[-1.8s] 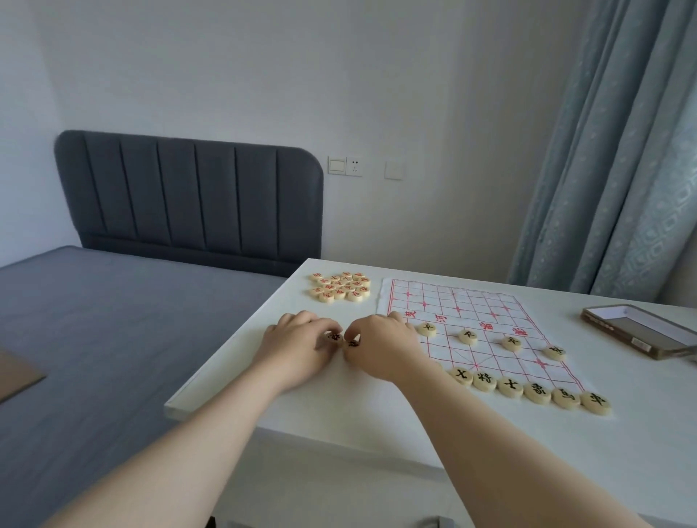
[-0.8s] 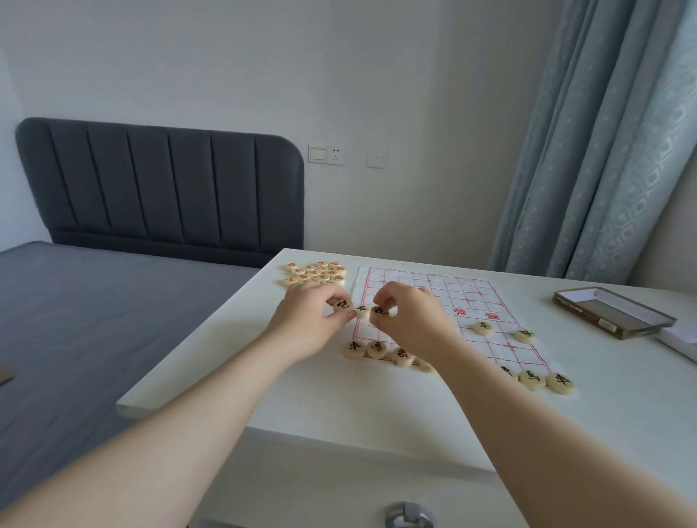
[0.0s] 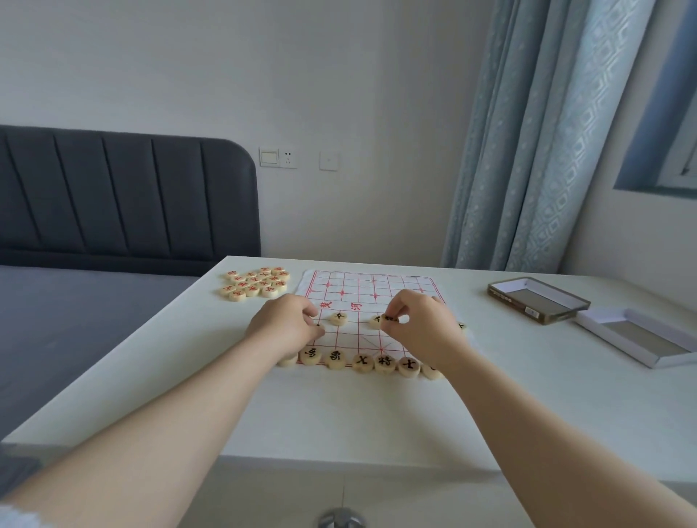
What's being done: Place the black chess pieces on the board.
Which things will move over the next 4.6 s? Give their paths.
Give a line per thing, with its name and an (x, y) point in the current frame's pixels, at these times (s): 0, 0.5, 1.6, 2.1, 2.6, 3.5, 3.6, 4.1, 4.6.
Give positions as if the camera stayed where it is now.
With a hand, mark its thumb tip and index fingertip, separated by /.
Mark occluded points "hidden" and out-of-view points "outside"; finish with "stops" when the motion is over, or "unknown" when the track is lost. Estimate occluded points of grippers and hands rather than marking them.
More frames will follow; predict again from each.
black cannon chess piece: (391, 320) (444, 329) (445, 338) stops
left hand: (324, 324)/(317, 309) (340, 302)/(348, 292) (328, 313)/(340, 303) (340, 312)/(350, 298) (353, 286)/(354, 275) (286, 232)/(304, 226) (286, 230)/(305, 225) (303, 230)/(319, 230) (324, 231)/(344, 233)
right hand: (384, 314)/(383, 312) (438, 324)/(439, 324) (486, 336)/(440, 315) (445, 322)/(417, 298) (445, 289)/(420, 280) (366, 260)/(368, 252) (355, 256)/(361, 248) (346, 269)/(358, 263) (345, 266)/(366, 263)

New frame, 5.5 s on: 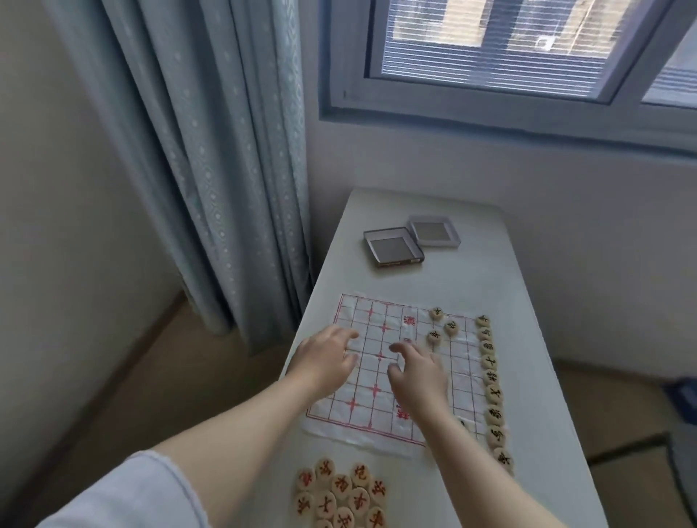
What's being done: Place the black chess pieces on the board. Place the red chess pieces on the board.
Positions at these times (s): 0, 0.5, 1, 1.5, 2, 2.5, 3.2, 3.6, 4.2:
left hand: (356, 347)/(359, 327) (344, 378)/(360, 357) (356, 437)/(382, 419) (358, 446)/(391, 443) (332, 464)/(367, 467) (308, 485)/(357, 483) (349, 470)/(384, 471) (375, 464)/(403, 478) (381, 519)/outside
right hand: (391, 359)/(388, 338) (370, 393)/(379, 375) (393, 489)/(411, 464) (389, 493)/(417, 484) outside outside outside outside outside

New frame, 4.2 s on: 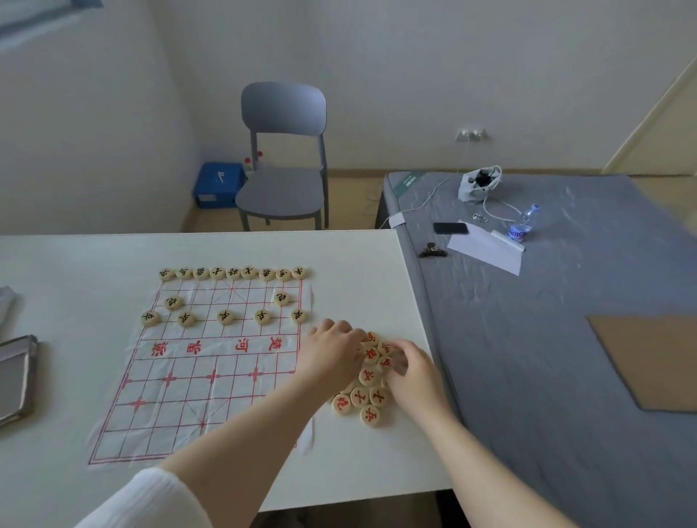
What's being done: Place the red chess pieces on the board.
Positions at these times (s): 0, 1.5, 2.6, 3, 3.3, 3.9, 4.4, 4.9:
red chariot chess piece: hidden (241, 344) (66, 461) (62, 463) (79, 466) stops
red horse chess piece: hidden (299, 348) (125, 454) (124, 453) (122, 454) stops
left hand: (362, 342)/(366, 325) (252, 341)/(251, 332) (95, 455)/(114, 419) (93, 462)/(114, 421) (125, 416)/(140, 368) (308, 377)/(314, 363) (348, 377)/(340, 367) (339, 384)/(342, 366)
right hand: (386, 362)/(382, 340) (288, 348)/(292, 327) (90, 460)/(113, 420) (91, 461)/(112, 419) (148, 418)/(164, 381) (358, 398)/(362, 366) (373, 400)/(366, 374) (357, 387)/(365, 374)

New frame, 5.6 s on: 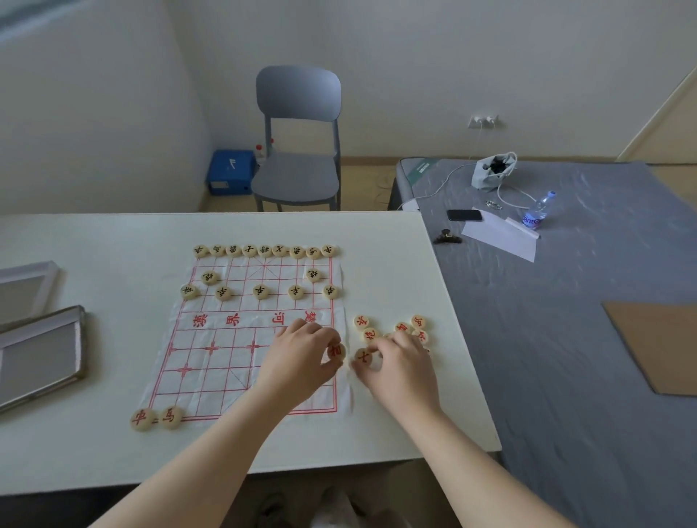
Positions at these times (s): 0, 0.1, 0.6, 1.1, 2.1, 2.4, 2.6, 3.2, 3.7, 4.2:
red elephant chess piece: (337, 352) (314, 355) (213, 395) (188, 410) (191, 416) stops
red advisor chess piece: (364, 356) (343, 360) (251, 399) (220, 414) stops
left hand: (345, 343)/(342, 332) (325, 347)/(323, 335) (223, 390)/(228, 369) (198, 408)/(208, 380) (171, 413)/(178, 391) (170, 416)/(180, 385) (180, 412)/(191, 376) (335, 374)/(342, 349) (382, 384)/(380, 342) (376, 365)/(372, 324)
right hand: (356, 352)/(368, 339) (332, 356)/(346, 342) (231, 395)/(249, 374) (196, 410)/(218, 387) (198, 414)/(211, 385) (197, 413)/(212, 384) (195, 412)/(215, 375) (369, 379)/(382, 352) (407, 386)/(419, 344) (403, 365)/(414, 324)

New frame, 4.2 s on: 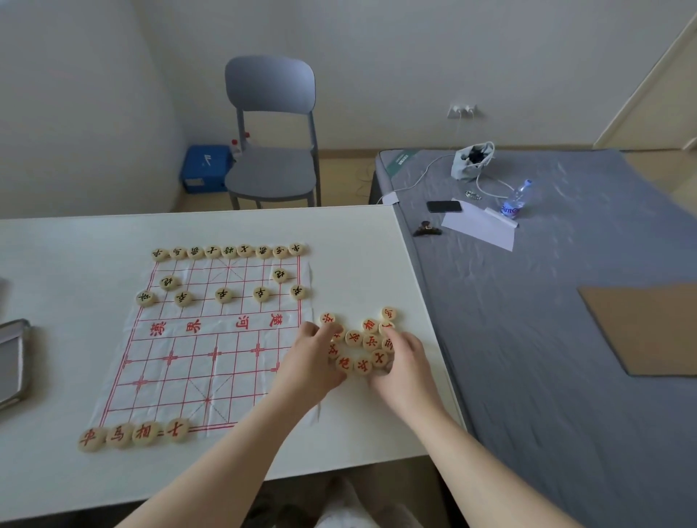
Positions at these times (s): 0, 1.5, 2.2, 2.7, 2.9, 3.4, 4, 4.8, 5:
red elephant chess piece: (370, 326) hidden (347, 314) (201, 410) (195, 426) (199, 425) stops
left hand: (343, 367)/(339, 324) (372, 319)/(376, 305) (353, 310)/(351, 303) (217, 397)/(216, 364) (208, 417)/(216, 376) (221, 399)/(221, 348) (332, 339)/(335, 322) (335, 333)/(336, 325) (337, 337)/(340, 329)
right hand: (370, 366)/(382, 322) (387, 340)/(394, 315) (386, 339)/(386, 309) (289, 351)/(288, 326) (268, 363)/(265, 338) (275, 364)/(276, 337) (389, 352)/(390, 328) (407, 341)/(406, 314) (404, 350)/(398, 328)

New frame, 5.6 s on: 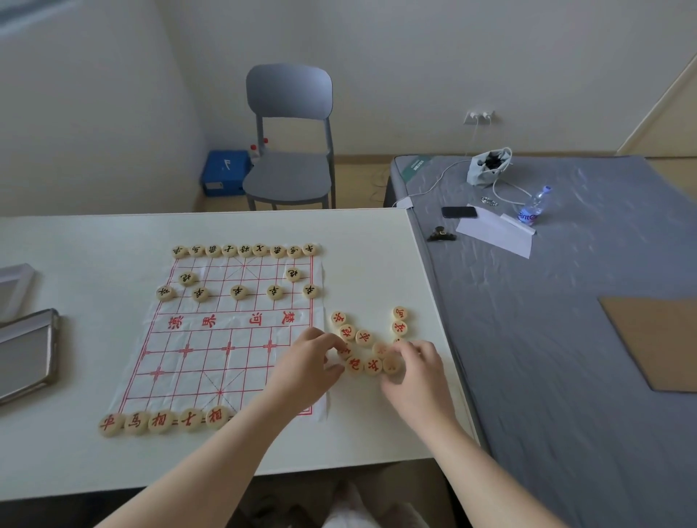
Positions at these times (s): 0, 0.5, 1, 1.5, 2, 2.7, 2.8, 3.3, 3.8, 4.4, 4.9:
red chariot chess piece: (364, 337) (364, 337) (364, 337) (350, 325) (337, 314) (291, 328) (279, 343) (251, 377) (299, 406) hidden hidden
red horse chess piece: (400, 314) (400, 314) (400, 314) (400, 314) (400, 312) (371, 306) (343, 328) (300, 395) (341, 375) (300, 399) (285, 414)
left hand: (343, 358)/(346, 342) (323, 340)/(334, 322) (332, 327)/(342, 310) (367, 333)/(383, 320) (346, 311)/(342, 300) (298, 323)/(299, 309) (289, 337)/(289, 322) (262, 372)/(267, 351) (311, 399)/(315, 370) (237, 359)/(251, 339) (231, 369)/(246, 348)
right hand: (382, 370)/(383, 343) (379, 361)/(380, 336) (394, 347)/(396, 322) (405, 345)/(404, 325) (396, 314)/(406, 306) (368, 305)/(367, 290) (338, 326)/(336, 307) (286, 392)/(283, 364) (329, 373)/(330, 347) (285, 398)/(285, 361) (270, 407)/(269, 365)

